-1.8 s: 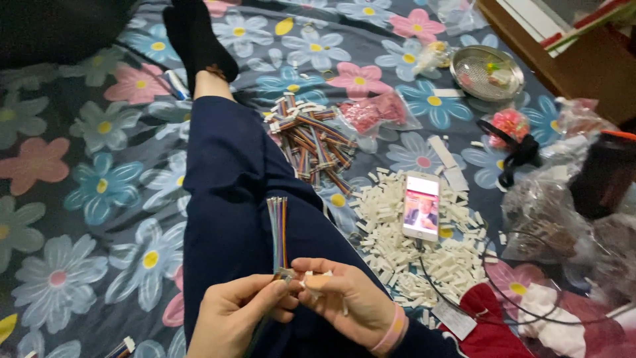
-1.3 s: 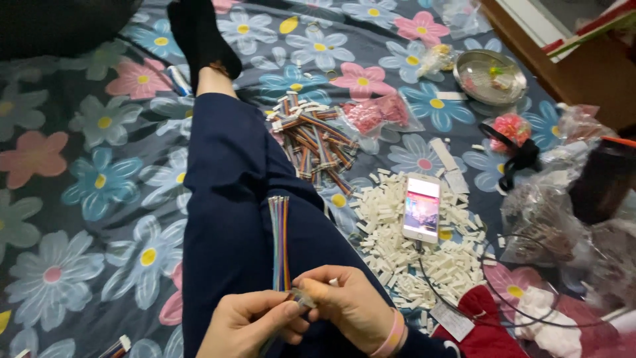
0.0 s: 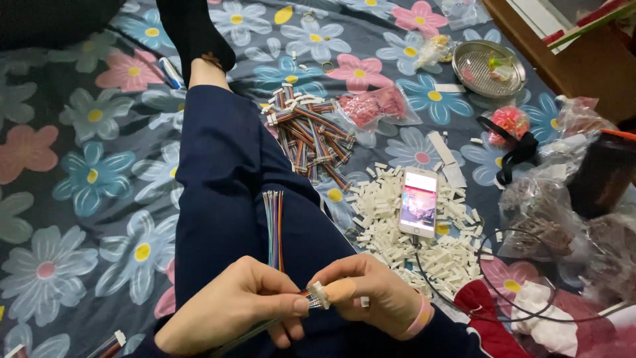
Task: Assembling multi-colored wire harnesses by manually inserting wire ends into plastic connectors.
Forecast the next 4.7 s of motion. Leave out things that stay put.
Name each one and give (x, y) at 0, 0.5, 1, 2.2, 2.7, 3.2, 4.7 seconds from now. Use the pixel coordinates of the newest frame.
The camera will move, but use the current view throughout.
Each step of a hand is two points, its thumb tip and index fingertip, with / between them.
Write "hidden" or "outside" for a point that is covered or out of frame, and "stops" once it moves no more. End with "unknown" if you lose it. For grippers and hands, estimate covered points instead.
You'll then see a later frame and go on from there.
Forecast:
multi-colored wire bundle: (263, 327) (261, 325) (254, 326) (285, 297) (272, 293) (277, 290) (285, 304)
white plastic connector: (320, 294) (316, 289) (309, 295) (296, 294) (298, 285) (297, 286) (296, 292)
left hand: (305, 304)/(307, 322) (306, 303)/(305, 319) (299, 306)/(298, 320) (285, 300)/(279, 324) (283, 303)/(280, 310) (286, 296)/(281, 299) (285, 296)/(275, 309)
right hand: (331, 292)/(317, 287) (325, 286)/(310, 282) (317, 292)/(306, 288) (300, 298)/(297, 293) (305, 289)/(298, 285) (305, 287)/(298, 283) (301, 287)/(295, 291)

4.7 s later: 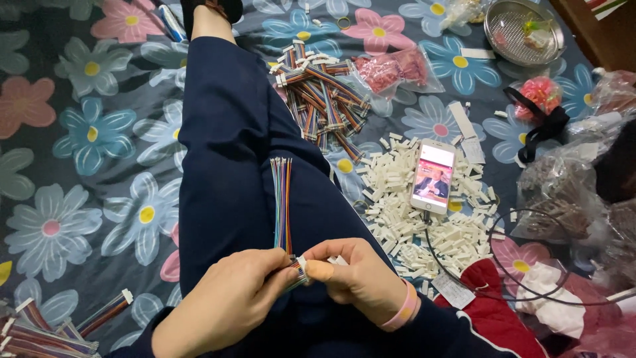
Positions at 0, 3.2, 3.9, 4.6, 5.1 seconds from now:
multi-colored wire bundle: (278, 204) (248, 184) (234, 192) (236, 248) (252, 316)
left hand: (291, 273)/(281, 286) (268, 259)/(288, 240) (265, 249)/(289, 243) (186, 198)/(219, 188) (268, 266)/(293, 260)
right hand: (308, 264)/(302, 268) (291, 250)/(287, 255) (276, 263)/(277, 280) (282, 302)/(271, 304) (286, 225)/(260, 246)

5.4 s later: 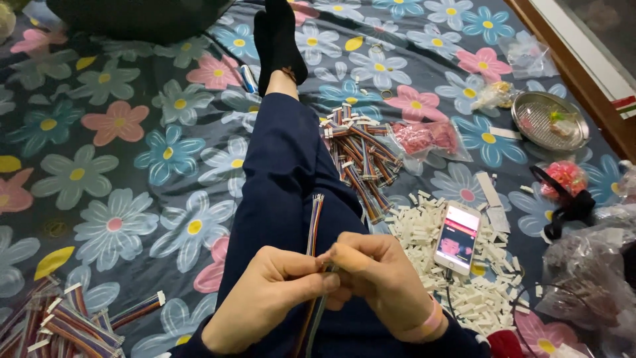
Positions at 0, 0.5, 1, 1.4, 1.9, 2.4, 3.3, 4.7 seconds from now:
multi-colored wire bundle: (312, 316) (327, 262) (289, 328) (288, 321) hidden hidden (284, 322) (274, 328)
white plastic connector: hidden hidden (338, 269) (329, 306) hidden hidden (339, 292) (333, 303)
white plastic connector: hidden hidden (356, 291) (359, 303) hidden hidden (380, 303) (367, 290)
left hand: (329, 281)/(346, 283) (326, 274)/(337, 269) (319, 301)/(329, 309) (305, 307)/(316, 312) (304, 195)/(312, 197) (320, 242)/(321, 255) (325, 304)/(321, 324) (321, 316)/(318, 331)
right hand: (332, 253)/(323, 271) (342, 246)/(327, 256) (342, 270)/(325, 256) (337, 314)/(320, 295) (335, 301)/(322, 297) unknown

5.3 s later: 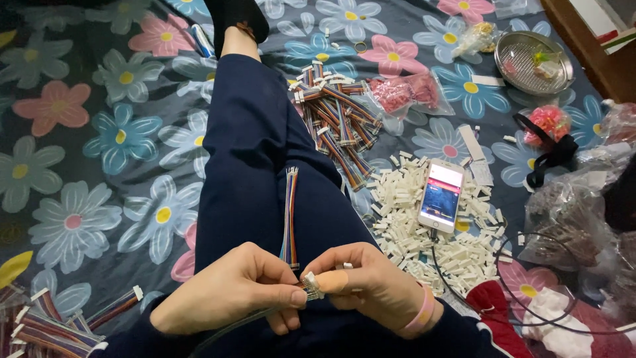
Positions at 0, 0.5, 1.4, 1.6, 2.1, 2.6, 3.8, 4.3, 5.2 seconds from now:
multi-colored wire bundle: (252, 318) (255, 319) (254, 317) (253, 317) (295, 289) (291, 279) (284, 282) (282, 280) (293, 289)
white plastic connector: (348, 266) (348, 267) (346, 270) (345, 270) (343, 280) stops
left hand: (302, 296)/(301, 312) (303, 297)/(303, 311) (299, 290)/(299, 307) (299, 290)/(298, 307) (297, 296)/(296, 313) (295, 290)/(298, 307) (292, 293)/(286, 301) (289, 290)/(286, 293) (290, 294)/(281, 299)

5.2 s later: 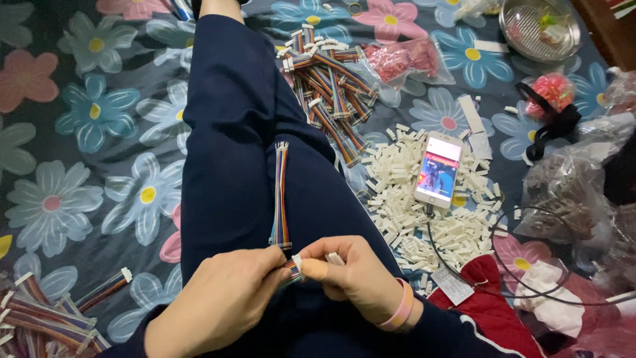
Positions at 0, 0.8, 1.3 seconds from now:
multi-colored wire bundle: (286, 272) (341, 118) hidden
multi-colored wire bundle: (280, 195) (280, 195) (287, 183)
white plastic connector: (297, 265) (352, 63) hidden
left hand: (283, 277)/(274, 282) (281, 212)/(281, 209) (290, 197)/(292, 198)
right hand: (303, 267)/(297, 270) (359, 56)/(359, 71) (308, 240)/(307, 252)

